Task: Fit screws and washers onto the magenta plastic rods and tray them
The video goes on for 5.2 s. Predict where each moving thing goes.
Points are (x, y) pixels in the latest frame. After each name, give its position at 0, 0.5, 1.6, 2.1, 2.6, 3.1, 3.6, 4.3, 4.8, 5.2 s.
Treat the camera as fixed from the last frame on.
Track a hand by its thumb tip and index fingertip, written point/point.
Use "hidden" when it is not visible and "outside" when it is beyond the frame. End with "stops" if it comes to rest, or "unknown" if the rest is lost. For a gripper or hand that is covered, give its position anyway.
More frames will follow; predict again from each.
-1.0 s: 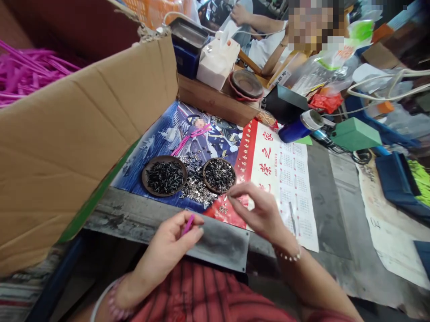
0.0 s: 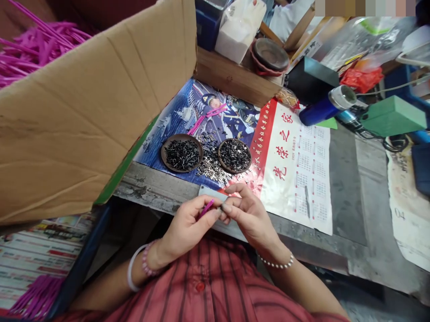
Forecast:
magenta plastic rod: (206, 208) (202, 209) (202, 205) (222, 220) (218, 226) (222, 226) (224, 227) (221, 220) (215, 201) (216, 202)
small metal fastener: hidden hidden hidden hidden hidden hidden hidden hidden (238, 203) (223, 202)
left hand: (222, 210)/(225, 210) (213, 207)/(216, 210) (212, 207)/(214, 210) (221, 222)/(222, 225) (217, 229)/(218, 228) (219, 231)/(219, 227) (219, 229)/(223, 224) (214, 220)/(224, 220) (214, 204)/(217, 203) (215, 204)/(218, 203)
right hand: (223, 205)/(227, 194) (222, 210)/(222, 199) (222, 211)/(215, 206) (233, 216)/(231, 219) (225, 226)/(220, 227) (227, 230)/(227, 230) (227, 222)/(233, 234) (259, 182)/(254, 181) (243, 200)/(240, 202) (229, 204)/(225, 205)

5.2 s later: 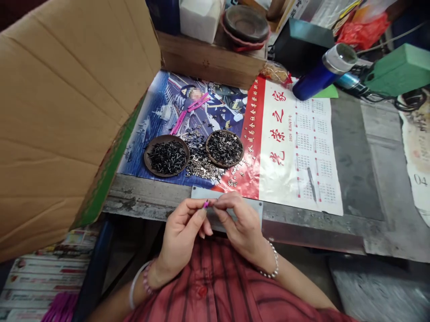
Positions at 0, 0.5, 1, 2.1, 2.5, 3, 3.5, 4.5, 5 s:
magenta plastic rod: (206, 205) (204, 211) (210, 202) (226, 193) (222, 203) (217, 216) (218, 221) (218, 218) (218, 217)
left hand: (204, 208)/(209, 205) (211, 204)/(213, 202) (211, 205)/(213, 204) (221, 203)/(231, 199) (217, 211)/(227, 207) (214, 221)/(221, 220) (213, 226)/(222, 223) (219, 211)/(226, 213) (215, 226)/(218, 218)
right hand: (219, 206)/(214, 207) (223, 206)/(214, 200) (218, 204)/(217, 209) (226, 197)/(224, 198) (225, 198)/(224, 211) (227, 203)/(221, 227) (222, 204)/(230, 190) (231, 230)/(231, 230) (218, 220)/(219, 229)

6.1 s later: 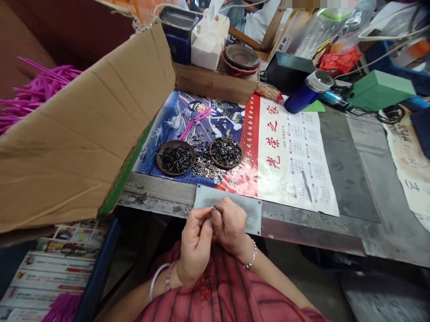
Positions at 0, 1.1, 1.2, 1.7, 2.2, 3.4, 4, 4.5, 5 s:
magenta plastic rod: (214, 207) (210, 209) (210, 209) (210, 210) (211, 215) (150, 252) (47, 321) hidden hidden
left hand: (209, 219)/(212, 213) (205, 218)/(208, 213) (204, 218)/(208, 213) (205, 218)/(208, 213) (208, 219)/(212, 212) (141, 260)/(155, 246) (56, 309)/(52, 304) outside/(44, 321) (52, 303)/(50, 297)
right hand: (214, 210)/(212, 218) (212, 213)/(208, 214) (211, 212)/(207, 214) (212, 209)/(208, 215) (219, 204)/(217, 223) (165, 246)/(172, 241) (144, 275)/(147, 276) (160, 260)/(160, 261) (178, 256)/(176, 256)

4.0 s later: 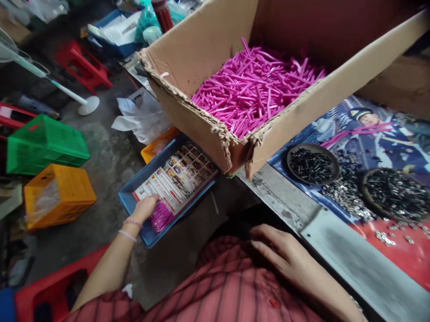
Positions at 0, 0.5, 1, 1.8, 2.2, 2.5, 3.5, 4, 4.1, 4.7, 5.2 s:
left hand: (162, 203)/(161, 198) (157, 208)/(155, 204) (163, 199)/(163, 194) (152, 209)/(164, 203) (144, 191)/(153, 185) (155, 203)/(162, 198) (158, 208)/(159, 208) (403, 163)/(418, 162) (427, 116)/(425, 112) outside outside
right hand: (254, 239)/(248, 240) (267, 239)/(260, 238) (295, 253)/(282, 249) (275, 249)/(266, 248) (286, 250)/(274, 248) (288, 252)/(278, 251) (290, 252)/(280, 251) (386, 279)/(366, 279) (412, 302)/(384, 296) outside outside

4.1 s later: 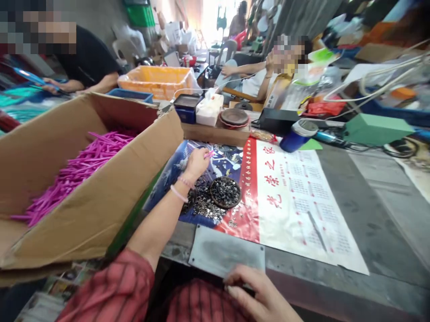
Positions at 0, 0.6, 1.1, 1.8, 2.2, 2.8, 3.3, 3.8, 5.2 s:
magenta plastic rod: hidden hidden (222, 252) (189, 259) (189, 266) (200, 241) (205, 238) (205, 238) (213, 255)
left hand: (208, 158)/(209, 155) (224, 169)/(222, 170) (217, 248)/(216, 246) (192, 246)/(197, 240) (195, 254)/(196, 250) (200, 243)/(207, 242) (218, 239)/(217, 243) (217, 236)/(216, 245) (212, 257)/(211, 266)
right hand: (228, 286)/(227, 292) (246, 251)/(239, 242) (229, 258)/(230, 259) (228, 232)/(225, 233) (224, 220)/(223, 223) (226, 222)/(226, 227) (217, 240)/(224, 244) (214, 242)/(217, 239) (215, 249)/(217, 256)

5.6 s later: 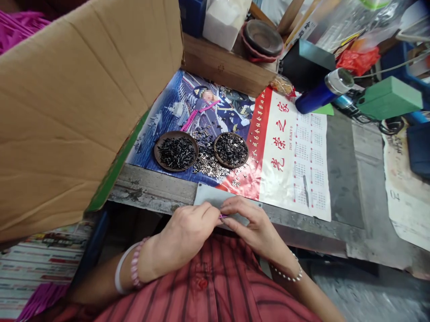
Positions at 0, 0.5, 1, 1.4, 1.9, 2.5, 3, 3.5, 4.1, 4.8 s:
magenta plastic rod: (222, 216) (222, 215) (221, 215) (220, 212) (222, 203) (227, 197) (227, 202) (229, 205) (231, 210) (232, 216)
left hand: (220, 220)/(216, 223) (226, 225)/(232, 219) (215, 216)/(225, 218) (217, 213)/(222, 214) (224, 205)/(224, 200) (235, 205)/(227, 201) (231, 207)/(228, 204) (228, 213)/(228, 211) (232, 222)/(236, 225) (230, 222)/(235, 221)
right hand: (224, 218)/(220, 217) (229, 222)/(230, 226) (251, 183)/(245, 184) (249, 176)/(247, 178) (235, 204)/(233, 207) (240, 201)/(234, 198) (232, 205)/(230, 207) (233, 209)/(231, 211) (239, 209)/(233, 225) (251, 204)/(236, 231)

